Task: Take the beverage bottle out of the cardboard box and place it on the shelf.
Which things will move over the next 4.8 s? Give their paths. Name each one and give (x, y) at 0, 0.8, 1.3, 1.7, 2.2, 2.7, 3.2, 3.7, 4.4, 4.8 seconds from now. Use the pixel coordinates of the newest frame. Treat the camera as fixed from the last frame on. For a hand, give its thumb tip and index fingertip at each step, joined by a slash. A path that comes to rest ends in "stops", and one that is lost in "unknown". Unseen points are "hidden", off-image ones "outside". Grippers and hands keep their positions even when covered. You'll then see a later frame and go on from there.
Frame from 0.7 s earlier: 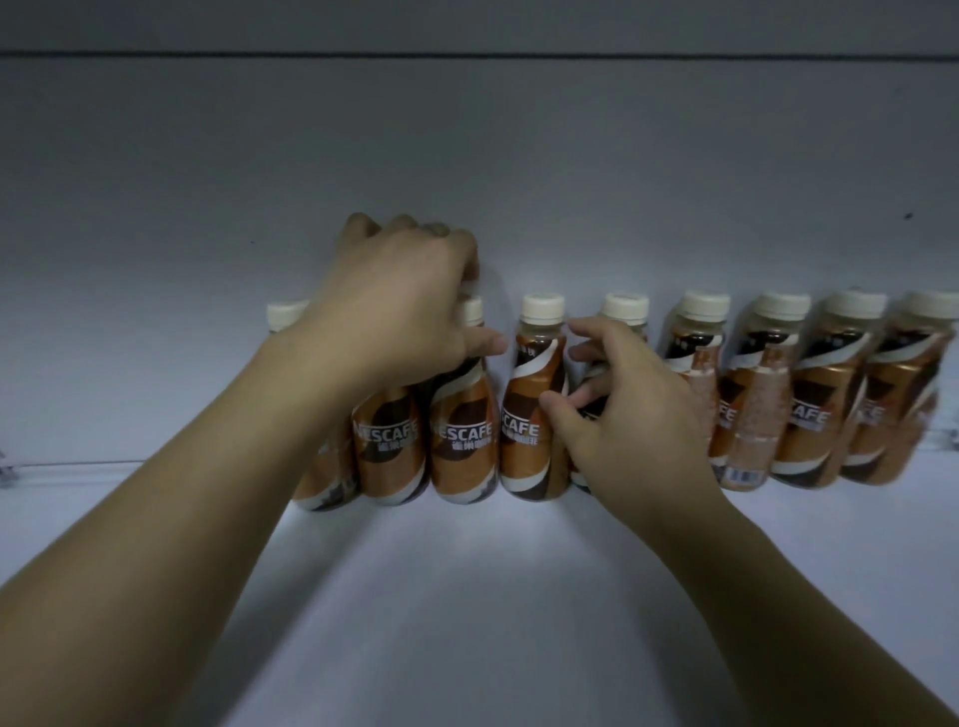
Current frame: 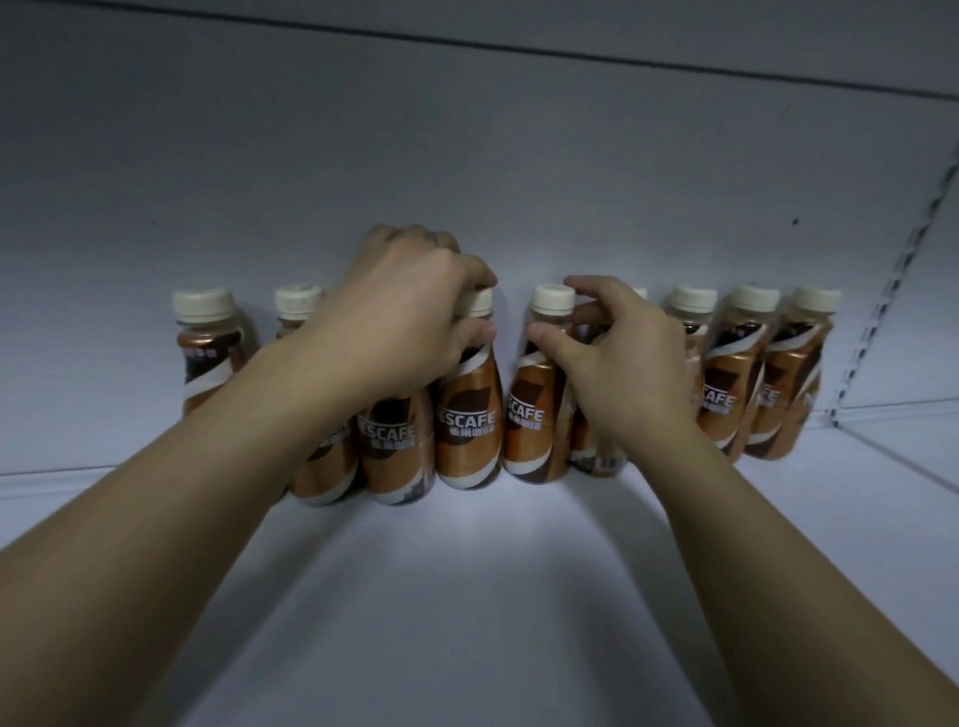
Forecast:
Nescafe coffee bottle: (469, 402) (471, 378) stops
Nescafe coffee bottle: (599, 435) (599, 435) (620, 386) (630, 398) (614, 393) (608, 418) stops
Nescafe coffee bottle: (686, 348) (686, 348) (686, 378) (683, 385) (685, 384) (675, 410) (675, 410) (675, 410) (679, 391) (678, 390)
Nescafe coffee bottle: (788, 378) (788, 378) (788, 378) (788, 378) (788, 378) (791, 382) (789, 378) (787, 376) (799, 366) (803, 364)
left hand: (505, 312)/(502, 259) (640, 299)/(664, 216) (652, 321)/(646, 296) (682, 319)/(625, 296) (666, 314)/(615, 281) (766, 310)/(785, 271) (783, 308)/(745, 288) (757, 332)/(752, 280) (712, 332)/(697, 286) (707, 324)/(679, 299)
right hand: (532, 321)/(564, 267) (743, 247)/(739, 219) (653, 289)/(687, 293) (684, 290)/(682, 262) (717, 291)/(712, 251) (775, 308)/(812, 280) (812, 328)/(813, 297) (751, 364)/(758, 370) (707, 412)/(833, 349) (701, 416)/(836, 351)

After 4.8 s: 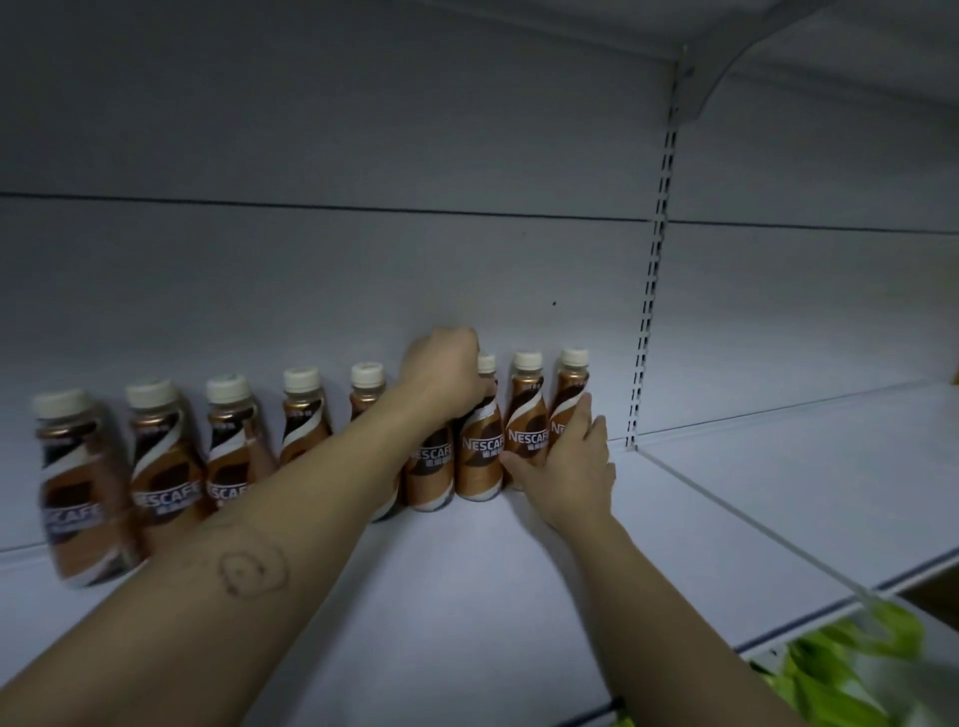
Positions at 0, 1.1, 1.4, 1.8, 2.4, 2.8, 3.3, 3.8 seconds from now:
Nescafe coffee bottle: (84, 492) (84, 492) (84, 492) (75, 472) (74, 475) (84, 477) (92, 476) (89, 485)
Nescafe coffee bottle: (237, 447) (237, 447) (237, 447) (237, 447) (237, 447) (237, 447) (232, 469) (211, 473)
Nescafe coffee bottle: (306, 420) (306, 420) (306, 420) (306, 420) (286, 461) (264, 475) stops
Nescafe coffee bottle: (479, 433) (475, 405) stops
left hand: (493, 381)/(475, 364) (232, 441)/(185, 359) (199, 526)/outside (233, 536)/(33, 453) (233, 526)/(40, 452) (199, 529)/(44, 459) (192, 535)/(65, 469) (120, 552)/(79, 506)
right hand: (500, 452)/(590, 393) (363, 423)/(409, 370) (331, 403)/(384, 347) (343, 380)/(388, 336) (268, 378)/(289, 363) (173, 371)/(223, 333) (198, 387)/(226, 372) (215, 453)/(234, 404)

